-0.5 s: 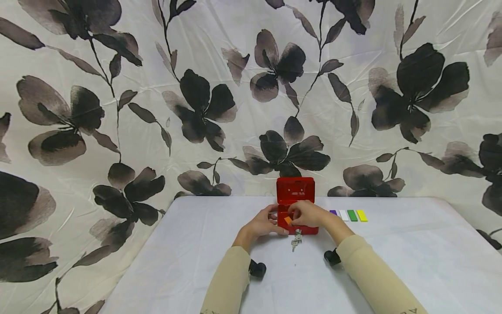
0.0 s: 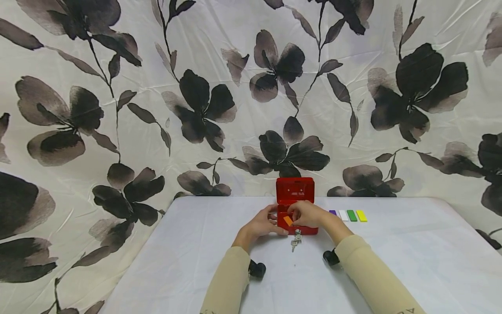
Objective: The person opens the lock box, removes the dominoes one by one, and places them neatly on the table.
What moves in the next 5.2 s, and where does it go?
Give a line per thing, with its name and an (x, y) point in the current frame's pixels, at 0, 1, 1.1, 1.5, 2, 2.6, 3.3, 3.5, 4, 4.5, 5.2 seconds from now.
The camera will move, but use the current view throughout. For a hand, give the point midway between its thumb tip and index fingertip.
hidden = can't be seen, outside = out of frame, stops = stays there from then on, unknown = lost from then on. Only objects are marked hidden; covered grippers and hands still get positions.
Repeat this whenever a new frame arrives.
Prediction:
orange domino: (289, 221) (289, 220) (288, 220) (288, 218) (291, 215) (301, 214) (312, 215) (317, 215) (331, 216) (350, 215) (366, 213)
right hand: (282, 219) (281, 220) (281, 220) (281, 217) (283, 214) (292, 213) (303, 215) (309, 216) (322, 217) (341, 216) (356, 215)

